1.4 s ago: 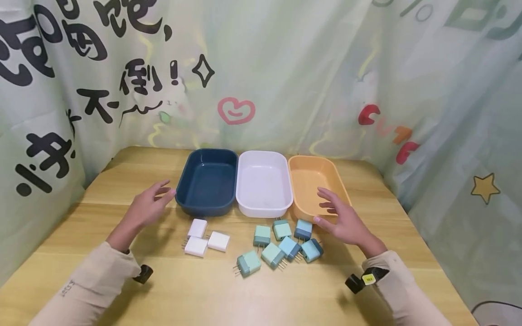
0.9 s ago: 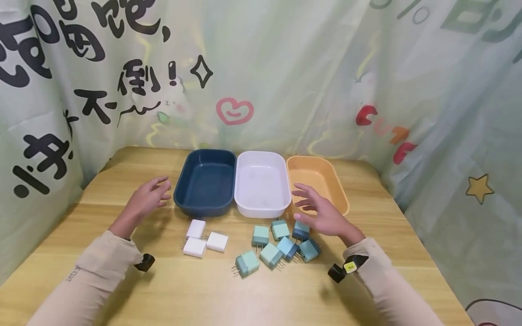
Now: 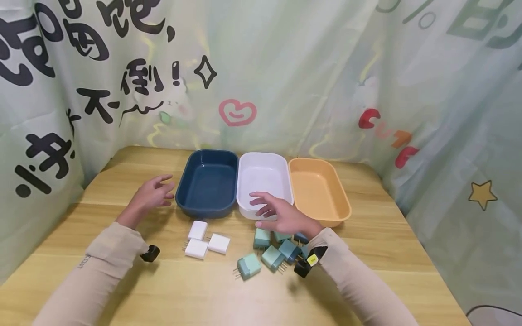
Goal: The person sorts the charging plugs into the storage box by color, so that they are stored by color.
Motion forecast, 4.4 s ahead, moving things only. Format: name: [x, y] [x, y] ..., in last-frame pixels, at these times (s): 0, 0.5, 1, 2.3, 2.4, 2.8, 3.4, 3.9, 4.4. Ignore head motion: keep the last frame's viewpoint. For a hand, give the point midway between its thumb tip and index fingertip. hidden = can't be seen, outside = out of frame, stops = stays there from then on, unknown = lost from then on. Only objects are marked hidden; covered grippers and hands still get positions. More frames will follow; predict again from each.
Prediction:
white charging plug: [219, 243] [219, 243] [219, 243] [219, 243] [219, 243] [219, 243] [218, 240] [218, 234] [217, 229]
left hand: [176, 178] [181, 181] [183, 186] stops
right hand: [256, 211] [241, 220] [234, 227] [222, 244] [223, 245] [222, 248] [223, 242] [224, 237] [224, 229]

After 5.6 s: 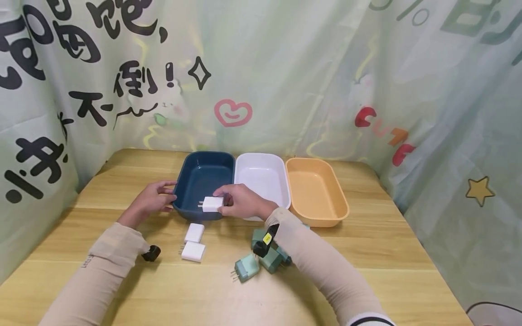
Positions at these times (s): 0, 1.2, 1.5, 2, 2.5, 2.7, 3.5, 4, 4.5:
white charging plug: [212, 204] [211, 183] [211, 182] [211, 182] [217, 195] stops
right hand: [219, 205] [219, 184] [219, 183] [219, 183] [221, 180] [222, 183] [219, 206] [212, 221] [206, 238]

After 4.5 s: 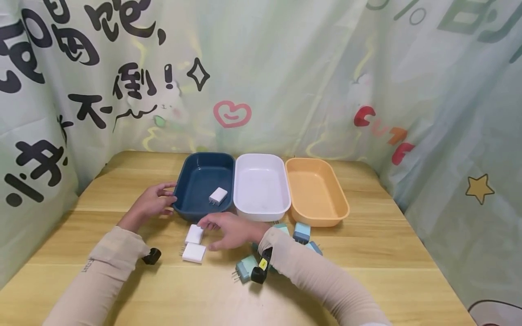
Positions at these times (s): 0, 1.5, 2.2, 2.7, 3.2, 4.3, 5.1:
white charging plug: [194, 253] [194, 253] [195, 252] [194, 250] [194, 245] [193, 228] [194, 216]
right hand: [207, 239] [200, 257] [201, 253] [200, 250] [200, 245] [198, 230] [200, 216]

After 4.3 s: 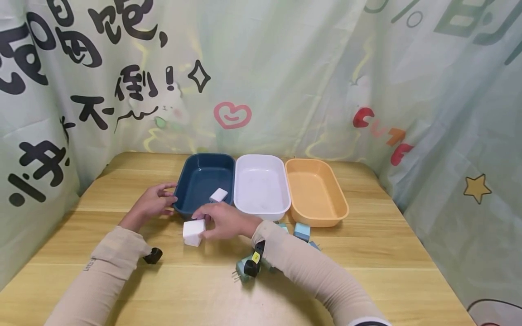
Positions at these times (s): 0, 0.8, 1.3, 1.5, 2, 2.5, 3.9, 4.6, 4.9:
white charging plug: [193, 228] [194, 216] [197, 209] [196, 206] [199, 199] [201, 194] [202, 188] [200, 188] [199, 202]
right hand: [199, 229] [201, 216] [204, 208] [203, 206] [205, 199] [207, 194] [208, 188] stops

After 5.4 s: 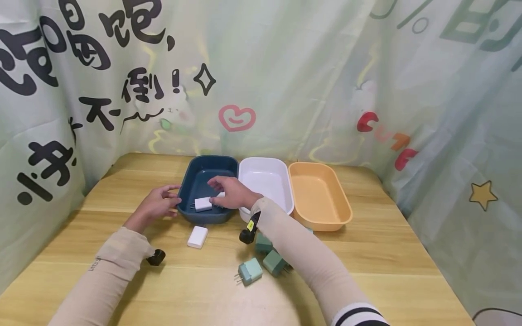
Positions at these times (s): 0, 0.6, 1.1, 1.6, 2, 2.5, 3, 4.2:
right hand: [212, 193] [210, 200] [208, 208] [207, 215] [206, 222] [205, 234] [204, 237] [202, 240]

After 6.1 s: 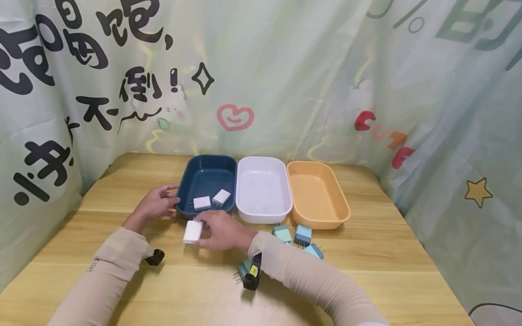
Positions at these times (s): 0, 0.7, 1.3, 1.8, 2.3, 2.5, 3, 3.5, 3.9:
white charging plug: [193, 232] [192, 222] [194, 211] [198, 204] [201, 198] [201, 196] [204, 191] [208, 187] [209, 186]
right hand: [198, 234] [198, 224] [200, 213] [203, 207] [206, 200] [207, 199] [211, 194] [214, 188] [215, 188]

